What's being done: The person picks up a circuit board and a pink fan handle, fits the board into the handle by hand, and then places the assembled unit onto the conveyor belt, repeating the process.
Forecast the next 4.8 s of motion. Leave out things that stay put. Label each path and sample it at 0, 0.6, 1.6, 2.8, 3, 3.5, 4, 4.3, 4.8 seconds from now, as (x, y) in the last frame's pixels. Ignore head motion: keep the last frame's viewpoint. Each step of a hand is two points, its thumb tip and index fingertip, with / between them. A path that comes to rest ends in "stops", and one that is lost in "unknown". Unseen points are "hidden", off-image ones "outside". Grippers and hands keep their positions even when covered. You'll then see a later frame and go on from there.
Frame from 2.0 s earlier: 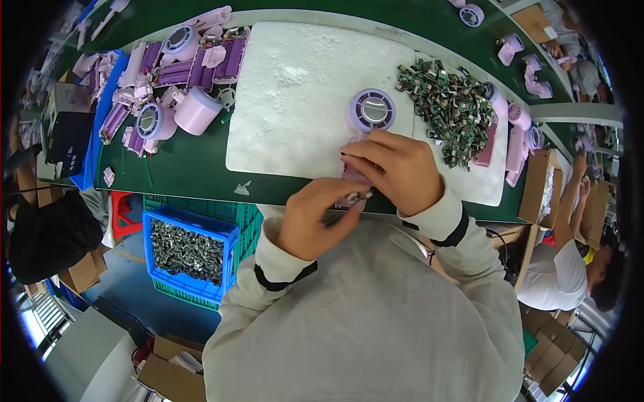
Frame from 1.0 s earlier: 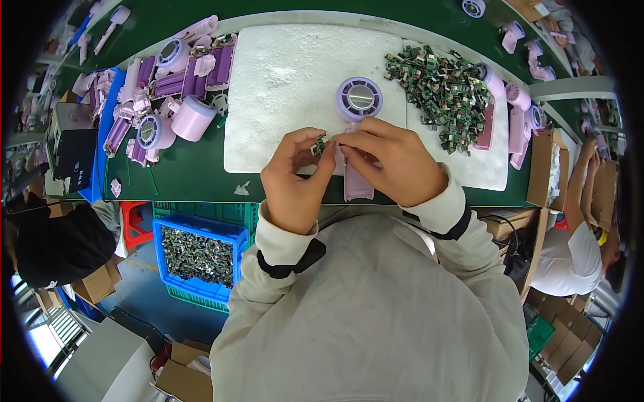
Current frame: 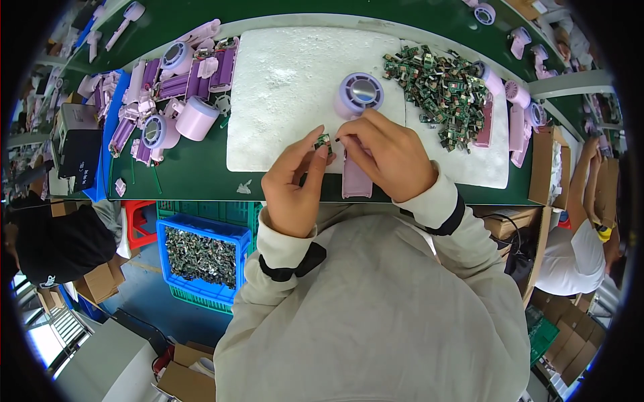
pink handheld fan body: (358, 136) (360, 148) (363, 139) (359, 131) (359, 62) outside stops
small green circuit board: (322, 143) (339, 146) (341, 149) (340, 140) (330, 55) outside stops
pink handheld fan body: hidden hidden hidden hidden hidden (513, 21) (521, 42) (530, 10) (350, 143)
small green circuit board: hidden hidden hidden hidden hidden hidden hidden (378, 94) (293, 103)
left hand: (326, 157)/(321, 131) (331, 158)/(334, 135) (336, 161)/(340, 142) (332, 160)/(333, 140) (321, 136)/(301, 109) (392, 137)/(394, 112) (392, 111)/(394, 86) (371, 111)/(373, 86) (292, 119)/(283, 97)
right hand: (349, 145)/(346, 135) (357, 152)/(357, 142) (366, 167)/(357, 154) (359, 141)/(362, 124) (345, 46)/(340, 28) outside (515, 40)/(523, 41) (535, 24)/(547, 20) (389, 136)/(361, 116)

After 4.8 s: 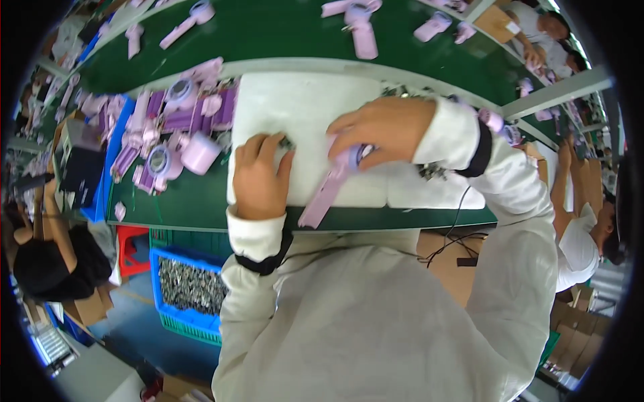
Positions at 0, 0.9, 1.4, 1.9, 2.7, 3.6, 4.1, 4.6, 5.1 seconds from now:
pink handheld fan body: (338, 177) (322, 172) (321, 170) (326, 177) (336, 189) (327, 181) (329, 179) stops
small green circuit board: (286, 143) (302, 178) (309, 182) (314, 179) (327, 200) (313, 188) (316, 187) (326, 187) (325, 183)
left hand: (285, 157)/(277, 137) (291, 191)/(287, 177) (298, 188)/(290, 169) (300, 190)/(299, 169) (307, 207)/(315, 190) (302, 192)/(305, 175) (303, 192)/(305, 175) (312, 199)/(311, 181) (313, 195)/(310, 173)
right hand: (371, 170)/(346, 153) (322, 187)/(311, 177) (319, 175)/(315, 165) (321, 186)/(319, 176) (331, 200)/(330, 187) (327, 198)/(318, 181) (326, 201)/(320, 190) (331, 186)/(330, 179) (333, 181)/(333, 173)

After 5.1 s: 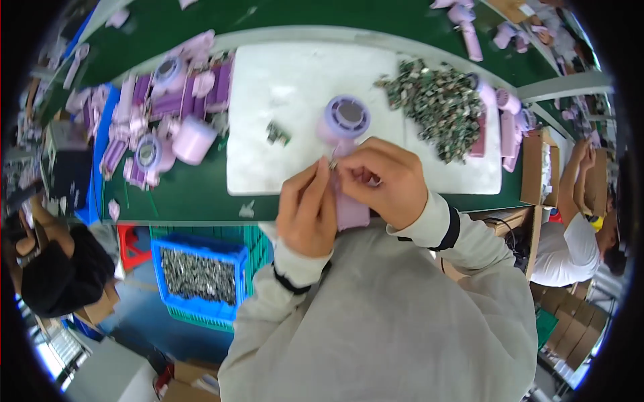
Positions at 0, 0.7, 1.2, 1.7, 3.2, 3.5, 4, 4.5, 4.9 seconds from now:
pink handheld fan body: (347, 163) outside (475, 28) stops
small green circuit board: (333, 164) (348, 1) (382, 19) (382, 19) hidden hidden hidden hidden hidden
small green circuit board: hidden hidden hidden (355, 128) (366, 205) (366, 209) (332, 185) (330, 170) (334, 176)
pink handheld fan body: hidden hidden hidden hidden (354, 150) (360, 154) (353, 158) (357, 168) (360, 171)
left hand: (325, 184)/(322, 161) (369, 129)/(372, 105) (375, 119)/(379, 102) (354, 137)/(354, 126) (349, 215)/(357, 205) (349, 220)/(356, 210) (333, 198)/(329, 182) (323, 181)/(325, 159) (324, 188)/(330, 167)
right hand: (347, 169)/(348, 161) outside (447, 13)/(454, 12) (477, 21)/(484, 13) (365, 163)/(346, 137) (351, 181)/(334, 169) (337, 168)/(337, 156) (346, 179)/(343, 171) (348, 184)/(345, 177)

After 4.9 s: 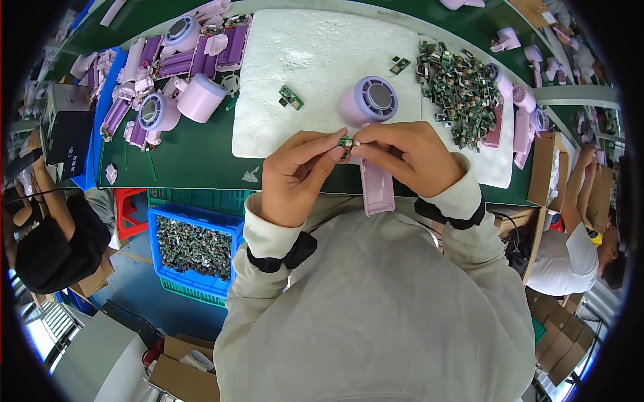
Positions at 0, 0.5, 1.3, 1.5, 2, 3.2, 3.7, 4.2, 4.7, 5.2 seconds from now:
small green circuit board: (291, 97) (291, 97) (291, 97) (291, 97) (291, 97) (285, 105) (296, 126) (307, 150) (320, 177) (308, 157)
small green circuit board: (345, 147) (354, 158) (346, 139) (352, 140) (357, 143) outside outside stops
pink handheld fan body: (373, 144) (376, 148) (374, 134) (378, 135) (378, 134) outside outside stops
pink handheld fan body: hidden hidden hidden hidden hidden outside outside outside (352, 108) (344, 109)
left hand: (335, 155)/(344, 134) (346, 167)/(356, 147) (340, 150)/(343, 128) (345, 152)/(347, 129) (345, 157)/(351, 133) (291, 118)/(292, 99) (294, 113)/(294, 97) (307, 123)/(312, 102) (320, 179)/(321, 157) (322, 175)/(327, 160)
right hand: (363, 152)/(359, 146) (367, 161)/(366, 151) (374, 154)/(366, 143) (375, 147)/(372, 136) (377, 151)/(374, 141) outside outside (481, 2)/(455, 5) (353, 164)/(352, 159) (345, 129)/(328, 116)

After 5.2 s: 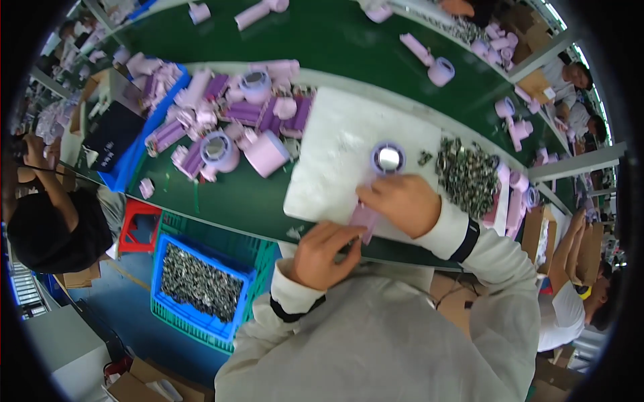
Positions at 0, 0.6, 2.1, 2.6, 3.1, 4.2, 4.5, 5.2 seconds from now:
small green circuit board: (345, 225) (335, 205) (354, 202) (355, 203) (365, 208) (371, 211) (382, 198) hidden
small green circuit board: (425, 158) (425, 158) (425, 158) (425, 158) (425, 158) (425, 158) (425, 158) (376, 184)
pink handheld fan body: (375, 189) (369, 197) (377, 206) (382, 206) (384, 206) (378, 214) (386, 204) (486, 88)
left hand: (352, 241)/(360, 229) (342, 220)/(339, 204) (351, 212)/(349, 194) (353, 212)/(354, 192) (355, 217)/(359, 199) (359, 226)/(363, 207) (372, 217)/(375, 194) (410, 188)/(416, 175)
right hand: (375, 205)/(364, 193) (357, 210)/(356, 204) (366, 212)/(368, 205) (383, 201)/(380, 193) (378, 209)/(378, 201) (378, 221)/(378, 213) (388, 204)/(390, 199) (371, 36)/(376, 37)

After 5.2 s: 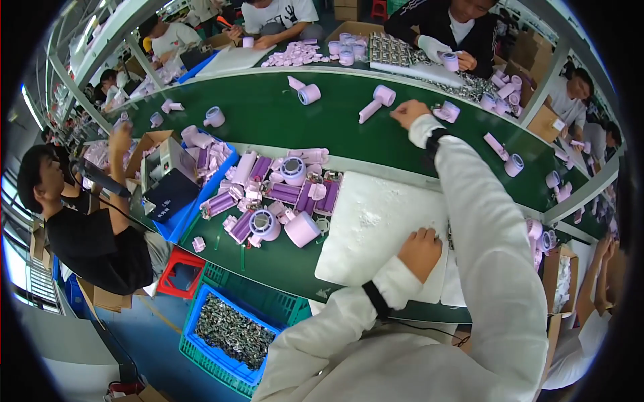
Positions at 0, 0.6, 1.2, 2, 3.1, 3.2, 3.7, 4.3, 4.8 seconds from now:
small green circuit board: (390, 253) (352, 271) (364, 300) (354, 278) (368, 268) (374, 267) (379, 271) (377, 261) (381, 267)
pink handheld fan body: (376, 103) (383, 177) (382, 274) (387, 269) (387, 272) (390, 270) (390, 278) stops
left hand: (429, 254)/(435, 241) (347, 284)/(353, 266) (363, 309)/(365, 294) (353, 287)/(351, 273) (366, 276)/(367, 258) (367, 277)/(369, 261) (373, 281)/(375, 265) (374, 267)/(375, 252) (379, 274)/(379, 259)
right hand: (391, 113)/(396, 113) (395, 190)/(392, 199) (379, 288)/(373, 277) (372, 281)/(372, 276) (385, 273)/(382, 264) (387, 272)/(384, 264) (382, 279)/(385, 271) (395, 268)/(390, 259) (397, 267)/(393, 260)

